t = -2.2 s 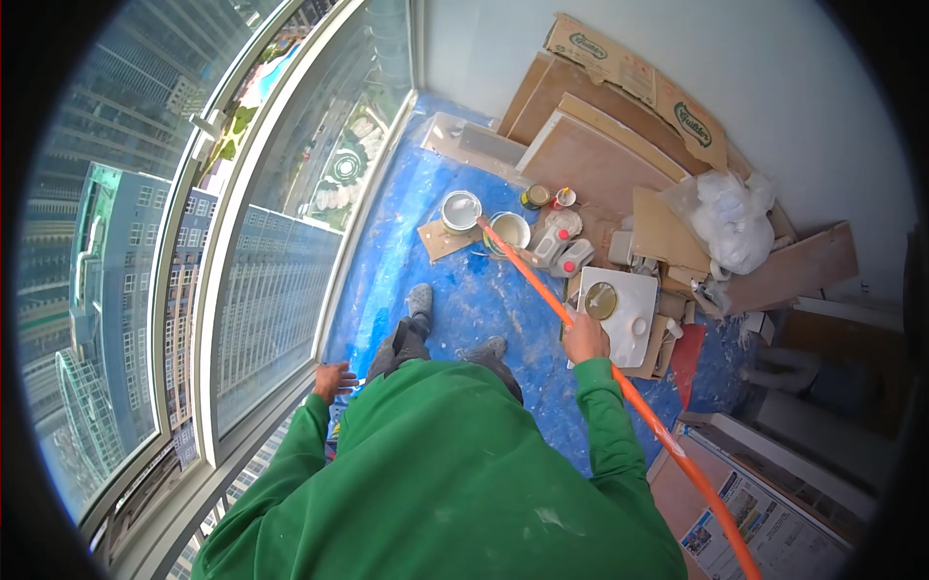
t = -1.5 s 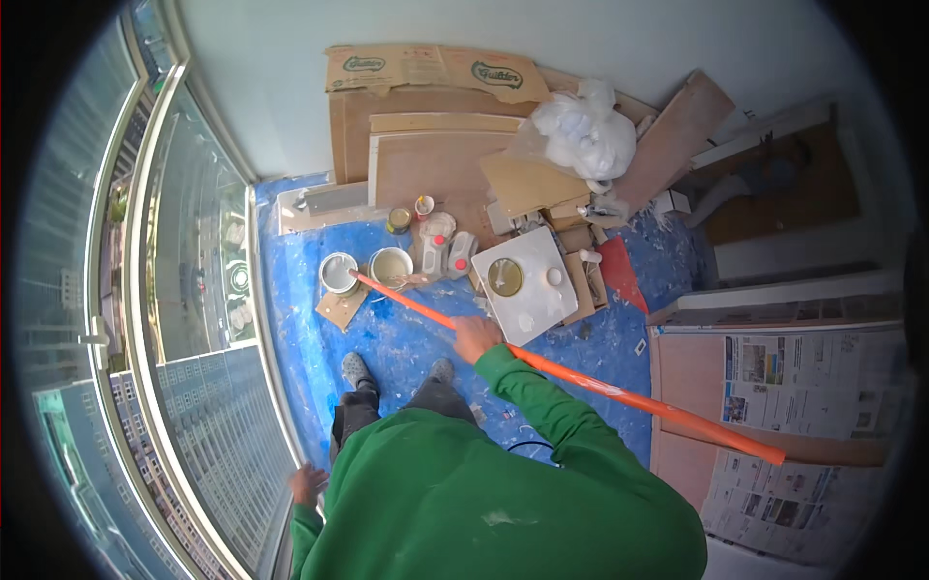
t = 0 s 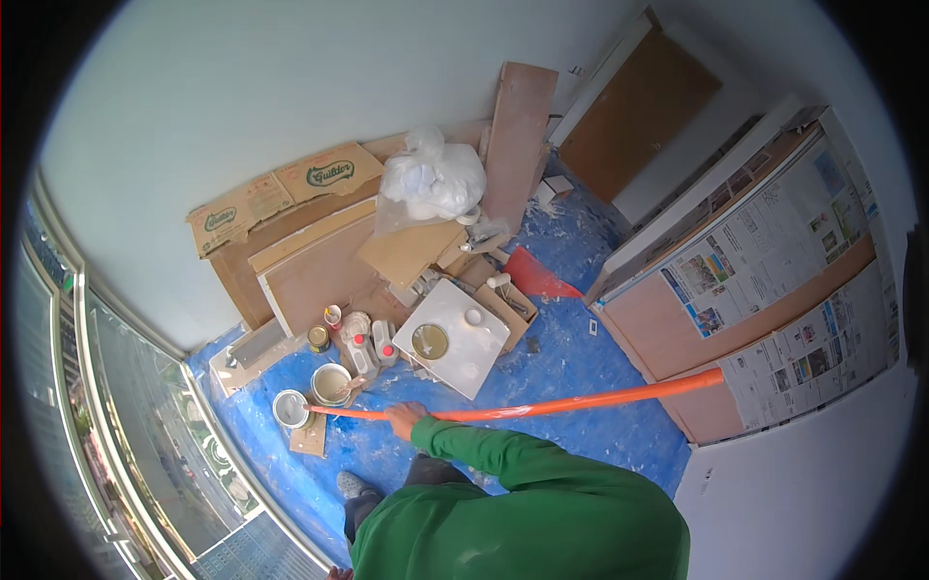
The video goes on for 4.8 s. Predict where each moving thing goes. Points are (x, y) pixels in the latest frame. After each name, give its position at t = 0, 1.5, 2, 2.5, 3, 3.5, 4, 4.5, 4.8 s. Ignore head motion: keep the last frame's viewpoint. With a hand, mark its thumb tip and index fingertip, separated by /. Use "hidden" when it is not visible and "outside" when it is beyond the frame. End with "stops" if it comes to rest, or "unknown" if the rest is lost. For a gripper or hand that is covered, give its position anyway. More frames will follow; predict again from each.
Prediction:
paint roller on orange extension pole: (395, 416) (401, 406) (357, 404) (321, 387) (308, 392) (320, 395) (367, 387) (398, 400) (400, 407)
left hand: (330, 545)/(336, 549) (348, 571)/(356, 571) (353, 579)/(361, 578) outside/(371, 579) outside outside (358, 577)/(367, 575) stops
right hand: (395, 420)/(393, 418) (402, 412)/(396, 405) (358, 409)/(359, 406) (317, 393)/(318, 387) (301, 396)/(305, 393) (319, 400)/(322, 395) (366, 389)/(364, 383) (398, 406)/(397, 396) (403, 413)/(403, 405)

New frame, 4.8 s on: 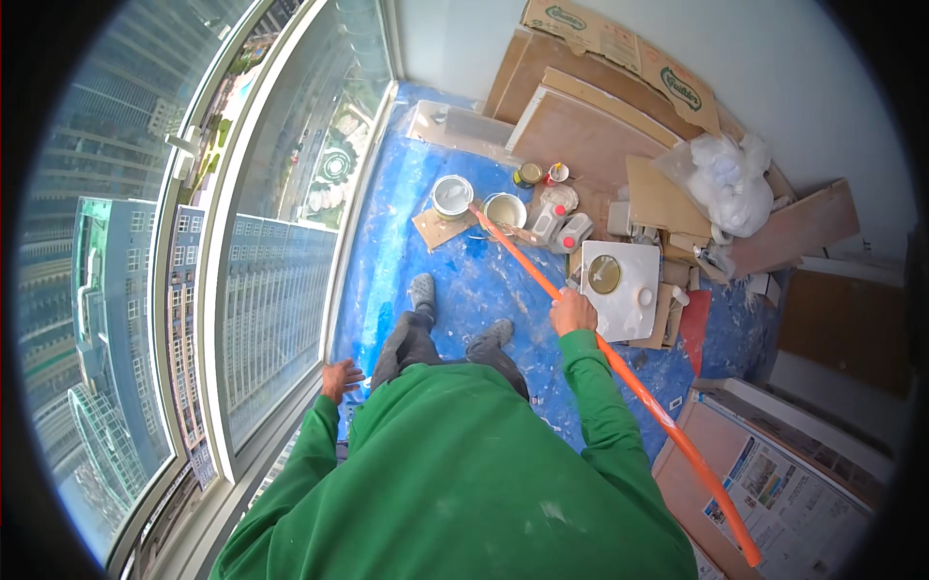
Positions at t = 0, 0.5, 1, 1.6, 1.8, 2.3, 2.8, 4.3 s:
paint roller on orange extension pole: (559, 297) (541, 304) (530, 323) (518, 347) (525, 349) (523, 355) (514, 371) (523, 350)
left hand: (349, 358)/(354, 363) (343, 357)/(350, 363) (340, 342)/(345, 348) (354, 344)/(364, 348) (355, 347)/(362, 348) (355, 374)/(359, 377) (337, 361)/(347, 364) (350, 356)/(359, 363)
right hand: (556, 304)/(562, 299) (541, 314)/(547, 309) (542, 346)/(545, 343) (524, 372)/(527, 369) (530, 373)/(534, 370) (536, 385)/(536, 382) (528, 402)/(518, 407) (535, 411)/(543, 401)

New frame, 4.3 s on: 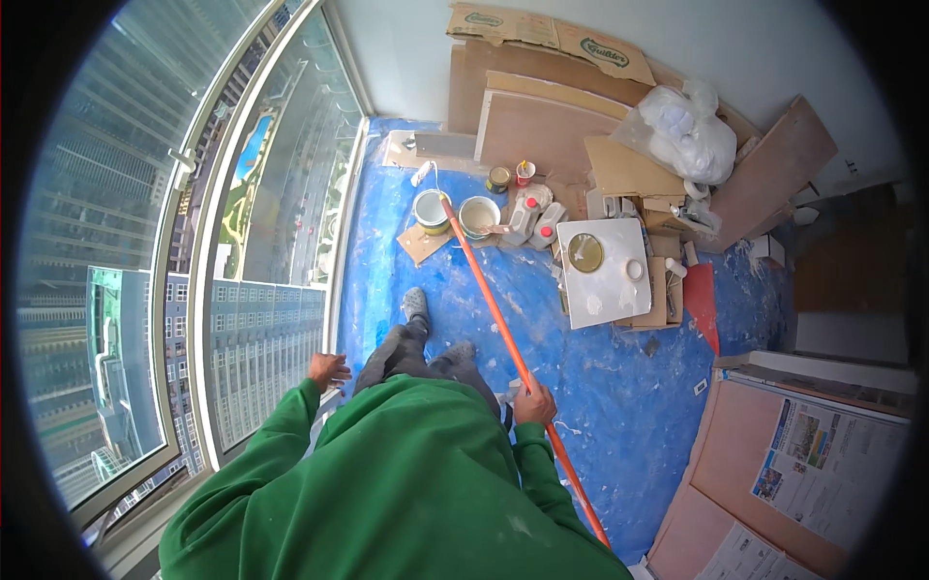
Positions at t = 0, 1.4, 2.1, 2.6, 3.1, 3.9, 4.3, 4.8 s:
paint roller on orange extension pole: (501, 322) (499, 156) outside outside outside hidden hidden (731, 26)
left hand: (337, 353)/(347, 361) (524, 239)/(526, 237) unknown
right hand: (525, 386)/(532, 373) (548, 362)/(533, 380) (608, 245)/(596, 247) (579, 285)/(574, 280) (622, 248)/(625, 231) (767, 159)/(747, 135) (722, 237)/(707, 226) (656, 356)/(652, 349)

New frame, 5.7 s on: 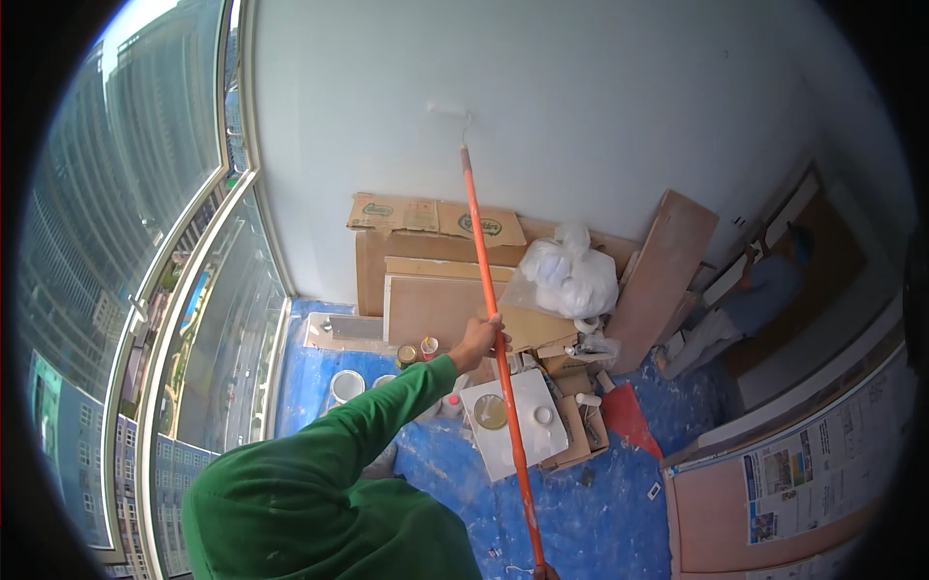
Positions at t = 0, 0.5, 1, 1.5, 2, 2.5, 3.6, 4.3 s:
paint roller on orange extension pole: (493, 319) (487, 330) (508, 224) (535, 134) (572, 51) (618, 50) (658, 63) (618, 155)
left hand: (499, 314)/(503, 327) (493, 326)/(493, 341) (515, 207)/(517, 225) (607, 200)/(601, 137) (639, 457)/(767, 328) (637, 473)/(822, 392) (669, 102)/(655, 111) (629, 232)/(615, 238)
right hand: (541, 569)/(541, 566) (534, 575)/(534, 569) (509, 510)/(508, 506) (503, 424)/(510, 409) (562, 302)/(573, 284) (610, 263)/(613, 251) (648, 275)/(650, 261) (598, 405)/(606, 389)

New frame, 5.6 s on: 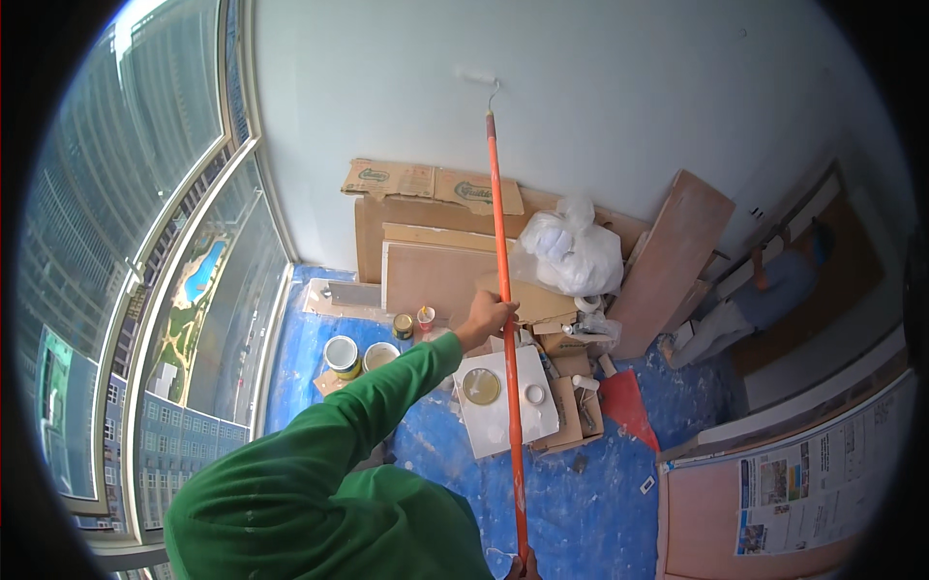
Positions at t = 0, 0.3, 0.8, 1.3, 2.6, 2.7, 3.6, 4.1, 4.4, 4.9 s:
paint roller on orange extension pole: (505, 297) (492, 315) (484, 328) (492, 315) (605, 100) (626, 80) (643, 89) (695, 27) (703, 42) (647, 94)
left hand: (516, 303)/(513, 310) (505, 326)/(501, 334) (493, 343)/(488, 343) (502, 330)/(497, 334) (616, 99)/(607, 109) (638, 92)/(629, 102) (655, 129)/(645, 146) (697, 20)/(687, 27) (702, 28)/(693, 38) (647, 69)/(639, 78)
right hand: (519, 559)/(531, 549) (516, 570)/(526, 560) (511, 574)/(520, 565) (516, 565)/(524, 556) (573, 396)/(577, 384) (596, 370)/(603, 357) (611, 359)/(622, 341) (694, 268)/(698, 239) (696, 286)/(701, 256) (615, 413)/(625, 386)

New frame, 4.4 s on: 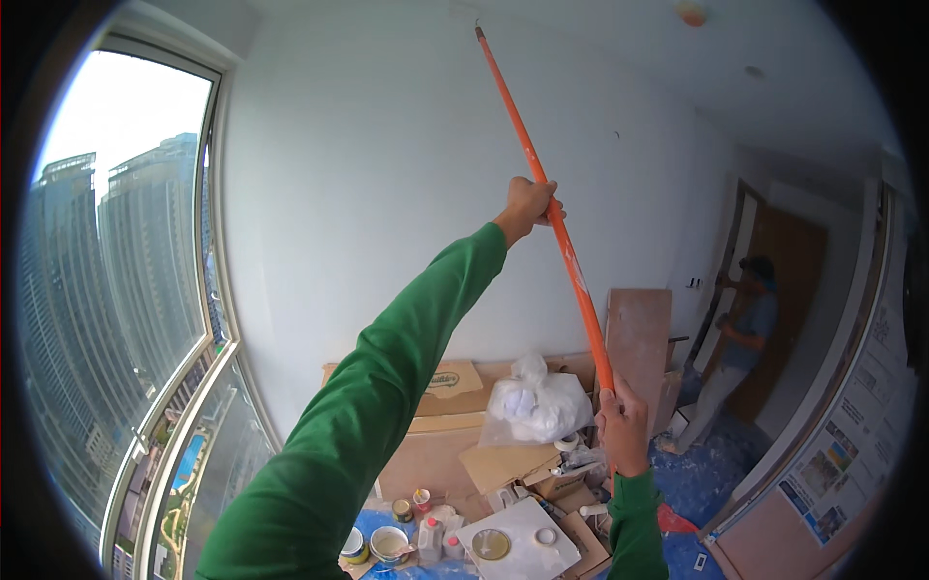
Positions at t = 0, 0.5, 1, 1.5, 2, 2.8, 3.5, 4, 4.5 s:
paint roller on orange extension pole: (550, 203) (526, 265) (494, 364) (491, 437) (487, 479) (497, 469) (501, 363) (506, 279) (529, 219)
left hand: (552, 184)/(550, 196) (527, 239)/(524, 249) (494, 335)/(494, 346) (495, 422)/(496, 431) (490, 464)/(487, 470) (498, 452)/(496, 460) (501, 336)/(498, 348) (509, 256)/(504, 264) (534, 203)/(529, 214)
right hand: (606, 390)/(604, 367) (593, 511)/(595, 489) outside outside outside outside outside (570, 535)/(576, 518) (572, 422)/(573, 410)

